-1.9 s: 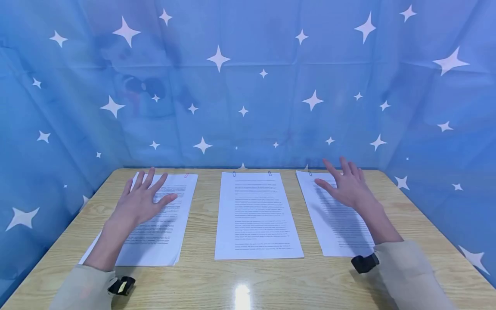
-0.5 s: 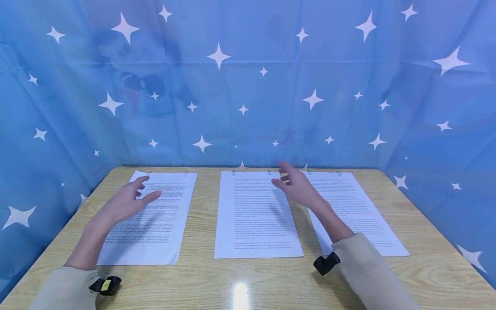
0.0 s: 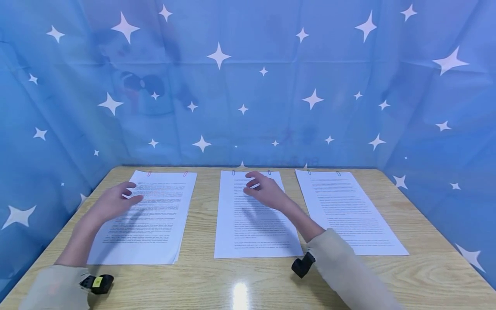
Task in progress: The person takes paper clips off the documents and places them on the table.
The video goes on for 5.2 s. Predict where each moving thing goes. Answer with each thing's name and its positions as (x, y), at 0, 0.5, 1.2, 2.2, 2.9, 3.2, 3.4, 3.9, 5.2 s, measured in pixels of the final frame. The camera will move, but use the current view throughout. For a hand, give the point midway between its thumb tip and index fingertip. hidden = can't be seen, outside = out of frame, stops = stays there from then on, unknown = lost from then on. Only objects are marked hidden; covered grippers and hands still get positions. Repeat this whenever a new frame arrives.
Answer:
stack of printed white paper: (148, 216) (148, 216) (151, 215) (152, 212) (156, 210) (165, 206) (173, 203) (196, 199) (256, 203)
pink paper clip: (149, 174) (149, 174) (149, 174) (151, 164) (149, 154) (154, 149) (160, 147) (176, 141) (232, 141)
pink paper clip: (185, 174) (185, 174) (185, 174) (190, 173) (194, 158) (198, 150) (203, 145) (222, 136) (282, 140)
left hand: (144, 193) (128, 198) (125, 205) (126, 203) (131, 199) (138, 196) (146, 192) (171, 190) (229, 195)
right hand: (250, 183) (229, 192) (208, 199) (202, 201) (202, 199) (207, 191) (215, 187) (238, 177) (296, 181)

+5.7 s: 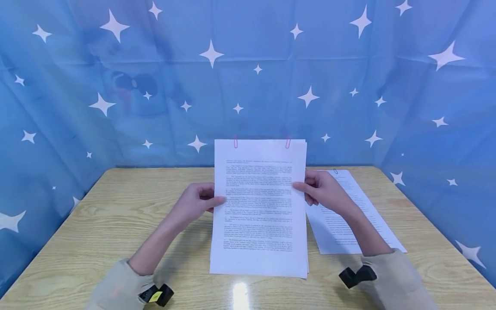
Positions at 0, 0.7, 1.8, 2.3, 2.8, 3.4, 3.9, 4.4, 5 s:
stack of printed white paper: (260, 206) (263, 207) (264, 213) stops
pink paper clip: (236, 143) (236, 146) (232, 155) (232, 159) (231, 160) (232, 159) (222, 154) (223, 155) (207, 162)
left hand: (231, 199) (230, 185) (236, 153) (238, 155) (238, 156) (236, 153) (228, 148) (229, 151) (212, 157)

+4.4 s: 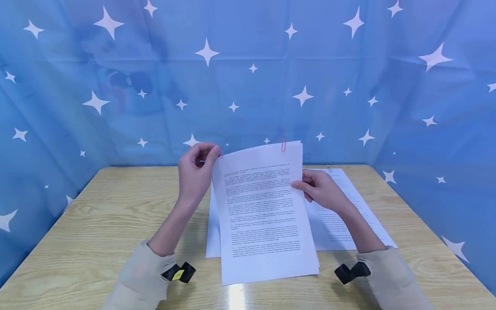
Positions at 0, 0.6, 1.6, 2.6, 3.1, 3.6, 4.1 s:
pink paper clip: (219, 153) (203, 160) (201, 192) (202, 225) (201, 235) stops
left hand: (225, 149) (208, 156) (206, 189) (207, 221) (206, 232) (204, 232) (209, 214)

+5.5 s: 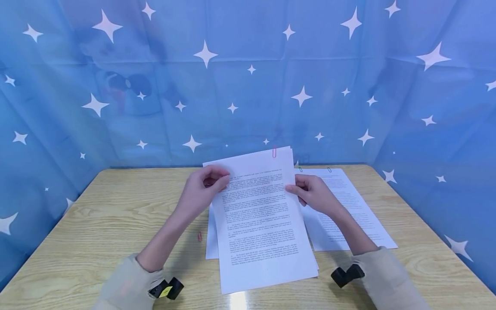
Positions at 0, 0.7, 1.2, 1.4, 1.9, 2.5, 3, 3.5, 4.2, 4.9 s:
stack of printed white paper: (258, 218) (257, 219) (256, 220) (256, 220) (255, 224) (256, 227) (255, 228) (255, 224) stops
pink paper clip: (274, 152) (271, 155) (269, 156) (268, 156) (266, 161) (266, 164) (266, 165) (264, 165) (245, 175) (221, 189)
left hand: (235, 178) (255, 168) (265, 158) (269, 155) (273, 158) (274, 162) (273, 161) (270, 161) (250, 172) (226, 186)

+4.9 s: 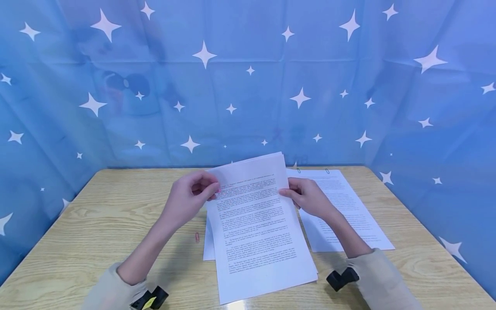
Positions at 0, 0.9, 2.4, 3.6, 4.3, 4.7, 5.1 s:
stack of printed white paper: (253, 224) (254, 223) (254, 224) (255, 221) (258, 209) (259, 198) (254, 196)
pink paper clip: (219, 189) (195, 211) (192, 238) stops
left hand: (225, 186) (200, 208) (196, 236) (202, 200) (222, 186) (228, 195) (224, 190)
right hand: (285, 193) (286, 194) (285, 193) (287, 190) (293, 179) (297, 175) (296, 176)

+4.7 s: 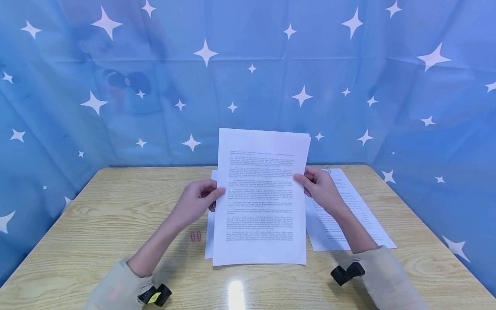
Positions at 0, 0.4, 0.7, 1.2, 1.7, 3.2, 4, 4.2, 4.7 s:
stack of printed white paper: (260, 197) (256, 195) (248, 190) (238, 186) (221, 183) (162, 189) (146, 204) (144, 209) (142, 212)
left hand: (230, 194) (225, 189) (217, 185) (207, 182) (188, 177) (131, 174) (116, 190) (114, 197) (112, 202)
right hand: (299, 174) (297, 175) (293, 179) (286, 184) (270, 180) (207, 187) (193, 201) (189, 205) (185, 207)

